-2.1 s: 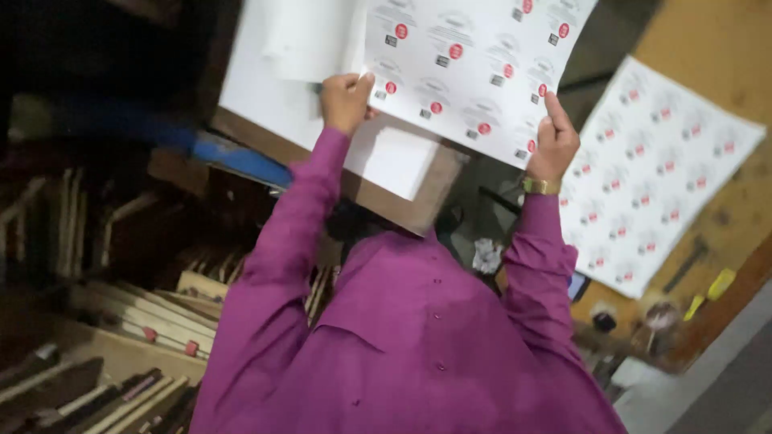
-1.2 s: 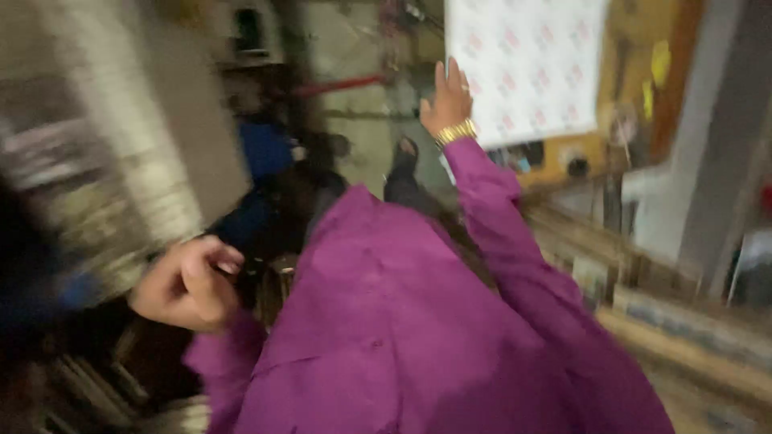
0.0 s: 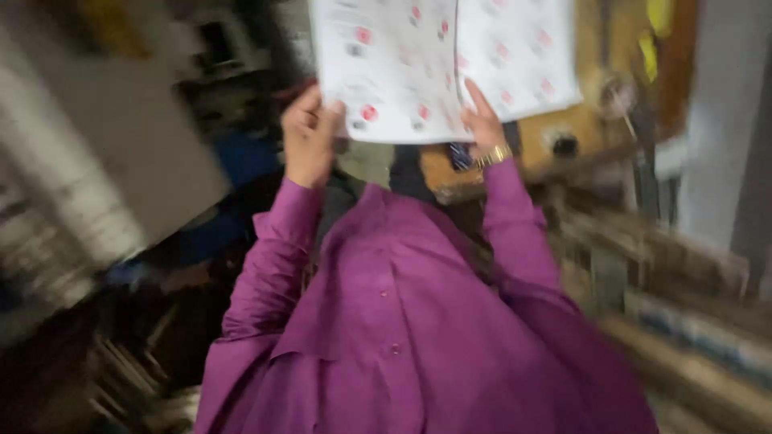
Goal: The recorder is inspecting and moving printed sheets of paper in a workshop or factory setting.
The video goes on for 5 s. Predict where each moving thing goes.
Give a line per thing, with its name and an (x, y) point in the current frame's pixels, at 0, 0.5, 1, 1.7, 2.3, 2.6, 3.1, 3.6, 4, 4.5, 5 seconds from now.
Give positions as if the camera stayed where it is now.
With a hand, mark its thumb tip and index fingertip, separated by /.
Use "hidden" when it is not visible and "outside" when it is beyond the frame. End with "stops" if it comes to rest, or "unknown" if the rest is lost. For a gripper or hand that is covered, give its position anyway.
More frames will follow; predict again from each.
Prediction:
printed label sheet: (388, 51) (87, 42) outside outside outside outside outside hidden hidden hidden hidden
printed label sheet: (519, 42) (519, 42) (519, 42) (468, 14) (460, 4) outside (75, 10) outside hidden hidden hidden
printed label sheet: hidden hidden hidden hidden outside outside outside outside outside (461, 49) (302, 18)
left hand: (336, 101)/(341, 86) (104, 120)/(114, 126) (44, 179)/(46, 177) (409, 150)/(405, 140) (380, 74)/(380, 57) (233, 83)/(235, 78) (125, 107)/(118, 114) (26, 199)/(23, 183) (369, 153)/(371, 147) (411, 96)/(414, 95) (243, 111)/(251, 107)
right hand: (466, 107)/(470, 78) (235, 46)/(222, 20) (233, 89)/(201, 66) (404, 109)/(411, 66) (502, 99)/(514, 82) (426, 29)/(411, 23) (223, 68)/(208, 36) (353, 81)/(348, 45) (399, 122)/(413, 82) (474, 95)/(494, 70) (419, 76)/(402, 56)

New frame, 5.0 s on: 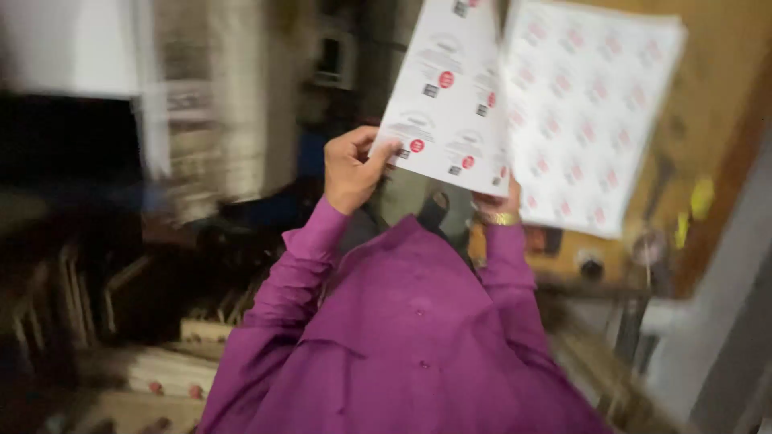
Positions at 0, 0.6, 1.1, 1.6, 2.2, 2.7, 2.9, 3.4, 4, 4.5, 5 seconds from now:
printed label sheet: (449, 90) (318, 1) (219, 55) (219, 55) (219, 55) (219, 55) hidden hidden hidden hidden hidden
printed label sheet: (585, 115) (585, 115) (585, 115) (585, 115) (524, 152) (394, 54) (343, 23) (246, 46) hidden hidden hidden
printed label sheet: hidden hidden hidden hidden hidden (596, 109) (596, 109) (596, 109) (596, 109) (517, 163) (410, 91)
left hand: (391, 141)/(394, 140) (225, 63)/(221, 67) (151, 104)/(154, 96) (432, 205)/(436, 201) (501, 167)/(503, 165) (302, 109)/(317, 110) (258, 82)/(261, 93) (182, 96)/(171, 90) (445, 223)/(446, 220) (492, 180)/(492, 183) (379, 128)/(378, 128)
right hand: (506, 169)/(498, 148) (356, 83)/(364, 48) (417, 119)/(414, 91) (473, 195)/(499, 165) (566, 213)/(589, 203) (474, 112)/(481, 81) (403, 76)/(406, 51) (382, 98)/(371, 71) (474, 189)/(500, 161) (542, 200)/(570, 187) (495, 158)/(490, 131)

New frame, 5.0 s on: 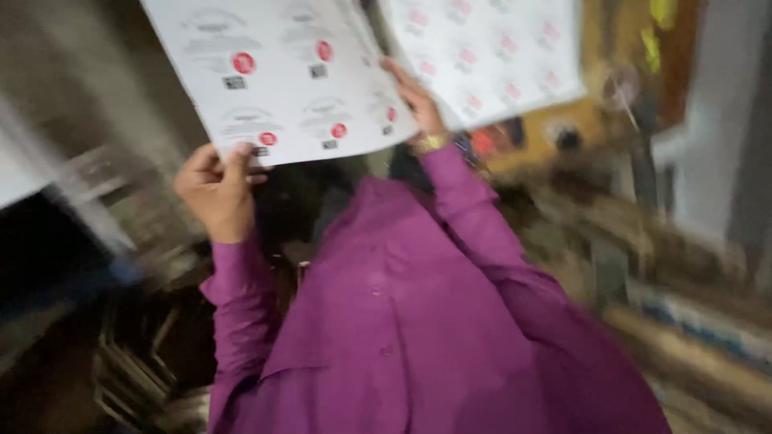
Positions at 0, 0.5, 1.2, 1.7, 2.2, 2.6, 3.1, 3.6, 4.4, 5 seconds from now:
printed label sheet: (283, 60) (185, 4) hidden hidden hidden hidden hidden hidden hidden hidden
printed label sheet: (489, 42) (489, 42) (489, 42) (457, 66) (407, 65) (82, 79) (38, 64) hidden hidden hidden
printed label sheet: hidden hidden hidden hidden outside outside outside outside (431, 68) (170, 79)
left hand: (239, 141)/(243, 137) (97, 125)/(98, 132) (165, 218)/(175, 205) (403, 142)/(390, 127) (340, 93)/(343, 86) (93, 173)/(108, 171) (50, 144)/(53, 148) (174, 218)/(186, 208) (367, 94)/(380, 104) (126, 162)/(139, 161)
right hand: (399, 92)/(383, 64) (203, 74)/(187, 41) (384, 109)/(399, 74) (396, 113)/(402, 86) (461, 108)/(462, 95) (302, 61)/(283, 23) (167, 78)/(148, 58) (382, 99)/(398, 60) unknown

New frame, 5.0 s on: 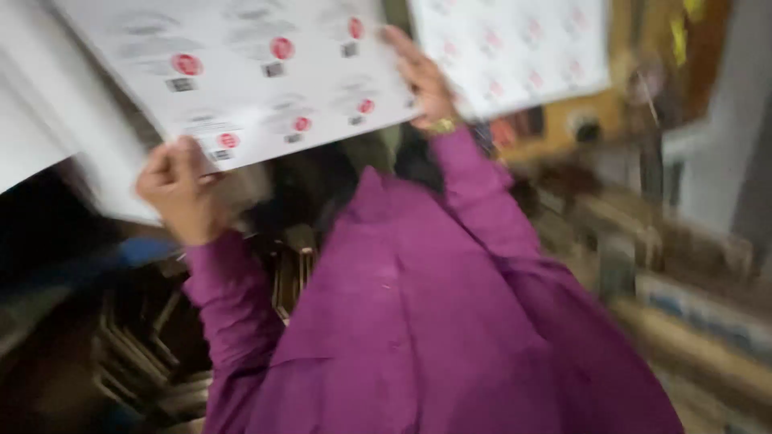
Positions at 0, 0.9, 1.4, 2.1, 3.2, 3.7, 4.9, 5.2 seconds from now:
printed label sheet: (247, 54) (36, 104) hidden hidden hidden hidden hidden hidden
printed label sheet: (513, 42) (513, 42) (513, 42) (535, 43) outside outside outside hidden
printed label sheet: hidden hidden hidden hidden (323, 3) (323, 3) outside outside
left hand: (193, 136)/(202, 136) (65, 157)/(52, 144) (368, 352)/(415, 352) (441, 60)/(445, 62) (105, 123)/(104, 125) (257, 140)/(258, 131) (245, 107)/(262, 110) (134, 101)/(155, 111)
right hand: (410, 89)/(386, 53) (282, 77)/(246, 61) (425, 85)/(445, 51) (542, 72)/(563, 52) (209, 59)/(162, 28) (423, 98)/(447, 50) (428, 37)/(405, 13) outside

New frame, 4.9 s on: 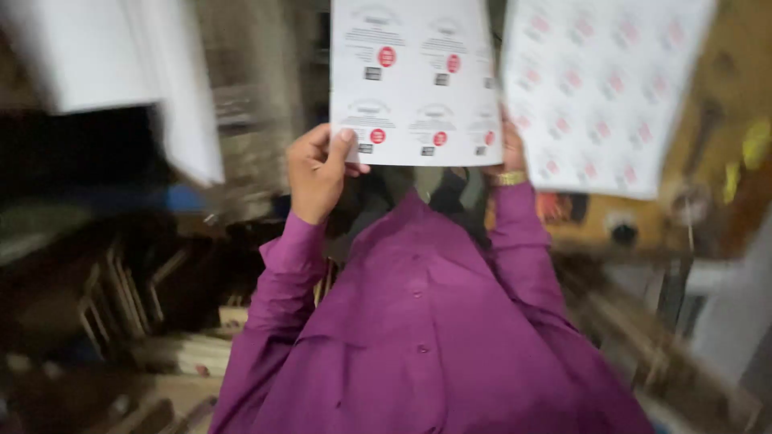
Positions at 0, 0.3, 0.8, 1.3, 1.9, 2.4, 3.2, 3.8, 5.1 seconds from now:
printed label sheet: (416, 66) (275, 13) (219, 20) hidden hidden hidden hidden hidden hidden
printed label sheet: (597, 84) (597, 84) (597, 84) (597, 84) (534, 119) (467, 58) (259, 5) hidden (145, 51)
printed label sheet: hidden hidden hidden hidden hidden (605, 69) (605, 69) (605, 69) (356, 9)
left hand: (348, 131)/(357, 137) (240, 89)/(252, 102) (192, 89)/(193, 91) (348, 162)/(354, 153) (484, 138)/(487, 145) (414, 118)/(421, 121) (214, 78)/(204, 81) (414, 160)/(418, 150) (237, 69)/(260, 76)
right hand: (498, 123)/(485, 98) (384, 48)/(379, 15) (311, 60)/(295, 23) (476, 150)/(510, 118) (504, 145)/(526, 124) (519, 140)/(523, 117) (333, 54)/(323, 37) (483, 153)/(517, 121) (450, 36)/(448, 0)

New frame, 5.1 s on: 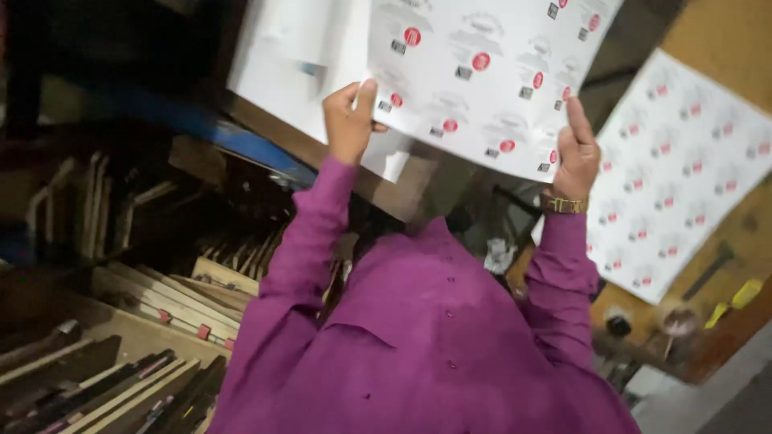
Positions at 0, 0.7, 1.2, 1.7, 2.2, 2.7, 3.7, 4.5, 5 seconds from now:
printed label sheet: (482, 66) outside hidden hidden hidden hidden hidden hidden hidden
printed label sheet: (669, 175) (669, 175) (669, 175) (580, 199) (581, 165) (458, 2) hidden hidden (327, 6)
printed label sheet: hidden hidden hidden hidden (645, 242) (645, 242) (645, 242) (587, 184) (478, 39)
left hand: (376, 81)/(387, 92) (269, 35)/(258, 31) (469, 201)/(471, 196) (532, 198)/(527, 210) (575, 174)/(575, 171) (352, 41)/(350, 49) (506, 196)/(510, 194) (591, 187)/(596, 174) (382, 68)/(381, 79)
right hand: (561, 131)/(570, 100) (440, 64)/(436, 46) (525, 217)/(565, 201) (546, 216)/(569, 202) (590, 239)/(598, 224) (508, 86)/(517, 56) (527, 213)/(567, 198) (599, 255)/(626, 253) (553, 113)/(559, 88)

